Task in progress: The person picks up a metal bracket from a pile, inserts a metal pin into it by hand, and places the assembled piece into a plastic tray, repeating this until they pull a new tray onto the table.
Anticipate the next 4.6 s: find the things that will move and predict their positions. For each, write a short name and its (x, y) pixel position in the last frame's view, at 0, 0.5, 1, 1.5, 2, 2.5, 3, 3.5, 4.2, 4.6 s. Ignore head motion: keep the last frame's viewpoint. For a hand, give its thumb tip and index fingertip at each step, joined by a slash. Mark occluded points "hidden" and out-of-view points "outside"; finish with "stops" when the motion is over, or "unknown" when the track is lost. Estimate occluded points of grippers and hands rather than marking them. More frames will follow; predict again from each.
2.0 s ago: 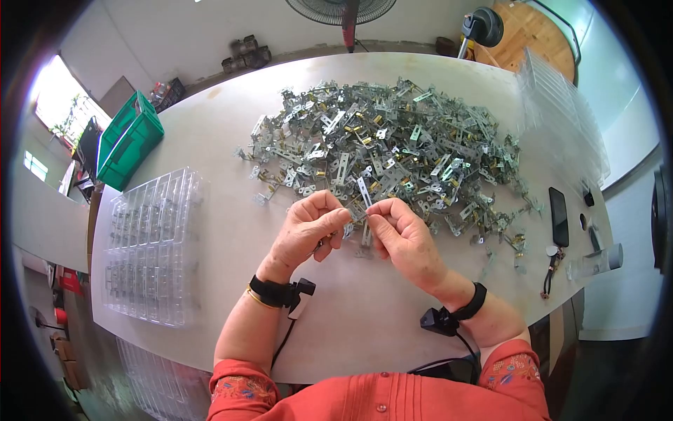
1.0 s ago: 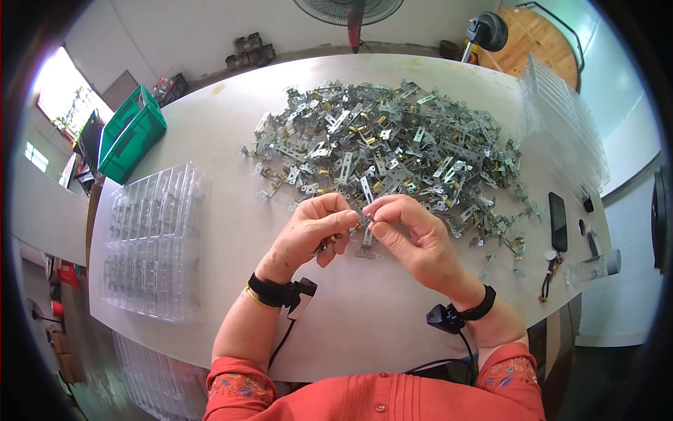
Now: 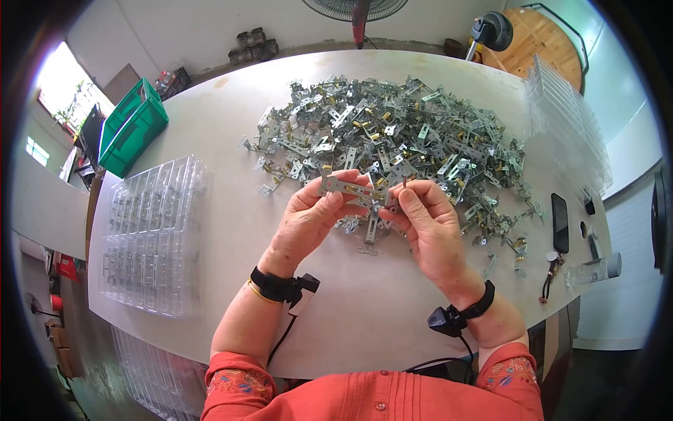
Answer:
silver metal bracket: (355, 191) (335, 211) (336, 219) (347, 211) (345, 215) (349, 223) (331, 215) (338, 217) (352, 216) (358, 221)
thin metal pin: (404, 183) (378, 207) (374, 210) (375, 208) (370, 215) (376, 214) (381, 206) (373, 210) stops
left hand: (336, 192)/(355, 172) (332, 186)/(343, 190) (349, 200)/(352, 202) (360, 210)/(357, 211) (359, 219)/(356, 218) (370, 229)/(360, 223) (340, 197)/(348, 204) (344, 201)/(351, 207) (361, 219)/(357, 224) (365, 229)/(356, 231)
right hand: (410, 193)/(401, 191) (388, 209)/(382, 213) (382, 214)/(378, 217) (382, 216)/(380, 211) (379, 219)/(373, 210) (383, 222)/(383, 217) (393, 211)/(387, 211) (383, 217)/(377, 216) (388, 213)/(378, 206) (388, 212)/(374, 214)

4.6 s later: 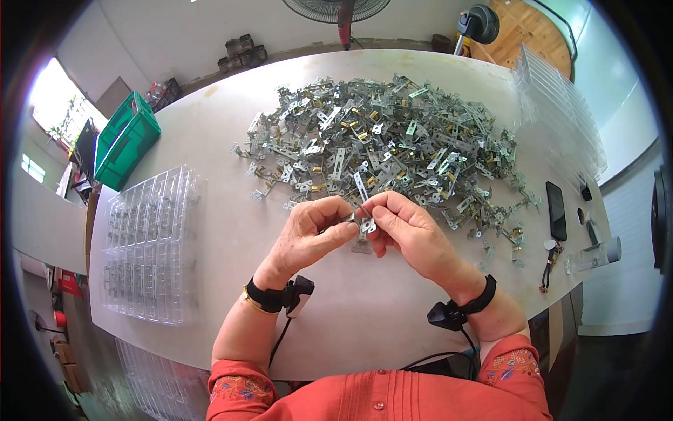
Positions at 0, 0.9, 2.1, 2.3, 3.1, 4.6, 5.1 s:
silver metal bracket: (348, 220) (355, 227) (349, 195) (351, 202) (354, 208) (369, 213) (191, 229)
thin metal pin: (365, 210) (369, 208) (371, 193) (373, 193) (380, 198) (379, 201) (323, 271)
left hand: (355, 228)/(347, 230) (367, 225)/(360, 220) (356, 204)/(349, 191) (360, 207)/(350, 195) (362, 211)/(352, 199) (371, 229)/(360, 218) (194, 249)/(190, 240)
right hand: (378, 210)/(364, 212) (376, 208)/(373, 210) (387, 202)/(376, 196) (386, 203)/(380, 195) (384, 205)/(385, 205) (391, 214)/(380, 207) (338, 277)/(332, 278)

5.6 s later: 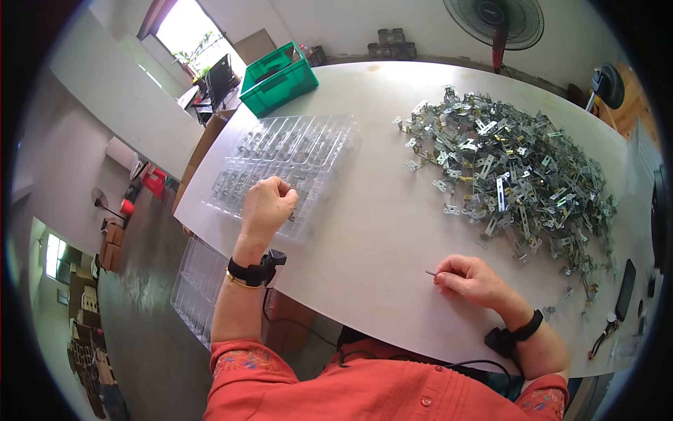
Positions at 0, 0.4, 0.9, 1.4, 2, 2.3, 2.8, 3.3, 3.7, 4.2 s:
thin metal pin: (431, 274) (431, 273) (432, 273) (433, 272) (432, 275) (434, 279) (440, 271) (450, 251) (447, 246) (445, 215)
left hand: (293, 191)/(287, 192) (301, 195)/(296, 197) (287, 192)/(280, 193) (271, 202)/(266, 203) (441, 188)/(437, 185) (449, 134)/(452, 138) (461, 163)/(465, 168) (451, 162)/(455, 167) (446, 161)/(451, 166) (442, 156)/(447, 162)
right hand: (440, 277)/(436, 279) (440, 276)/(437, 280) (441, 277)/(438, 280) (442, 275)/(439, 279) (442, 277)/(440, 282) (446, 277)/(442, 281) (448, 270)/(441, 278) (457, 250)/(449, 253) (454, 248)/(447, 251) (449, 222)/(451, 215)

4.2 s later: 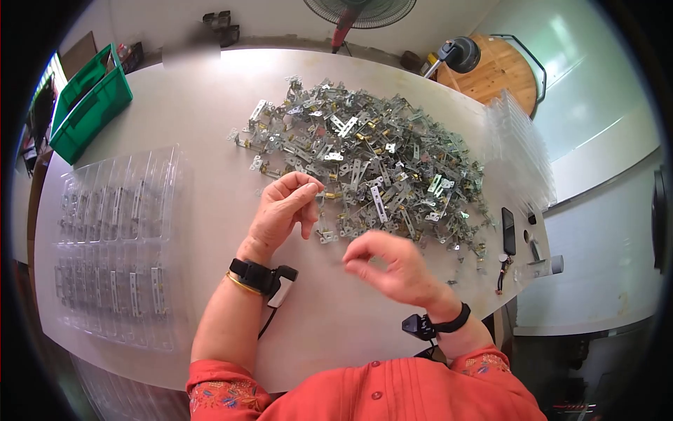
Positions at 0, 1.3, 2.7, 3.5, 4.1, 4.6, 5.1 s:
thin metal pin: (343, 263) (377, 198) (402, 174) (338, 166) (331, 156) (310, 142) (315, 135)
left hand: (312, 184)/(318, 188) (319, 189)/(324, 196) (323, 193)/(325, 200) (324, 195)/(325, 201) (323, 196)/(324, 202) (324, 198)/(324, 206) (328, 209)/(326, 222)
right hand: (351, 270)/(351, 261) (384, 201)/(391, 200) (409, 174)/(415, 173) (346, 165)/(351, 162) (340, 159)/(342, 154) (321, 144)/(327, 139) (292, 154)/(297, 146)

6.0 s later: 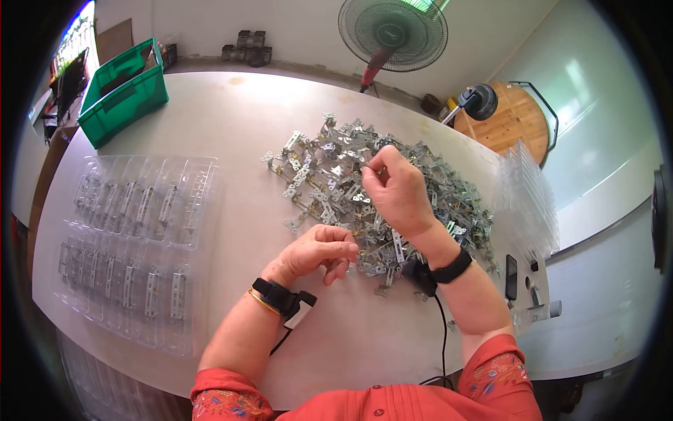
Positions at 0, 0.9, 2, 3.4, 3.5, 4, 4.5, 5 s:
thin metal pin: (364, 163) (359, 230) (377, 226) (369, 224) (368, 225) (371, 235) stops
silver metal bracket: hidden hidden hidden (349, 237) (350, 238) (356, 241) (332, 236) (335, 239)
left hand: (355, 247)/(350, 258) (358, 237)/(361, 228) (352, 221)/(357, 236) (356, 227)/(354, 241) (359, 230)/(355, 243) (365, 240)/(362, 250) (343, 215)/(349, 232) (346, 218)/(353, 234)
right hand: (368, 172)/(377, 170) (364, 229)/(371, 230) (383, 220)/(385, 219) (377, 233)/(374, 228) (376, 234)/(373, 231) (378, 237)/(379, 239) (388, 234)/(385, 240) (381, 237)/(379, 242)

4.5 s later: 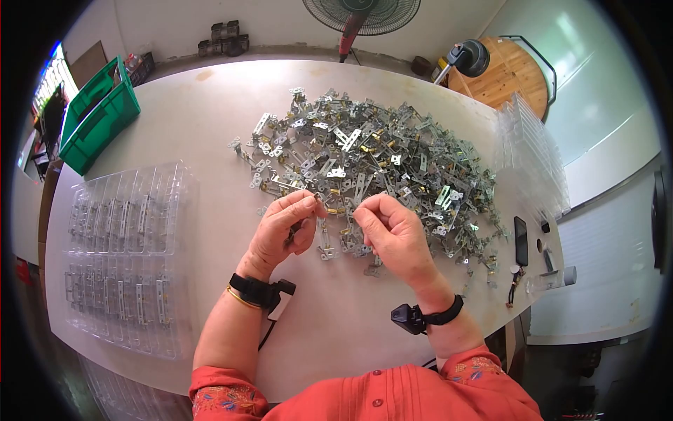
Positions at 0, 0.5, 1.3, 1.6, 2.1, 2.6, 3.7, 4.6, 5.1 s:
thin metal pin: (352, 213) (348, 215) (350, 214) (353, 217) (354, 214) (350, 226) (367, 206) (350, 211) (350, 222)
silver metal bracket: (301, 221) (304, 224) (314, 228) (324, 229) (330, 239) (319, 230) (321, 209) (337, 211) (335, 225)
left hand: (309, 196)/(320, 214) (313, 199)/(324, 216) (325, 210)/(331, 225) (331, 216)/(334, 231) (343, 233)/(342, 246) (329, 215)/(331, 235) (313, 198)/(330, 199) (333, 212)/(335, 213) (346, 230)/(346, 227)
right hand: (361, 211)/(360, 218) (354, 216)/(354, 221) (358, 218)/(358, 218) (362, 217)/(351, 212) (359, 214)/(360, 221) (360, 233)/(362, 230) (369, 212)/(365, 214) (354, 222)/(355, 208) (356, 226)/(355, 225)

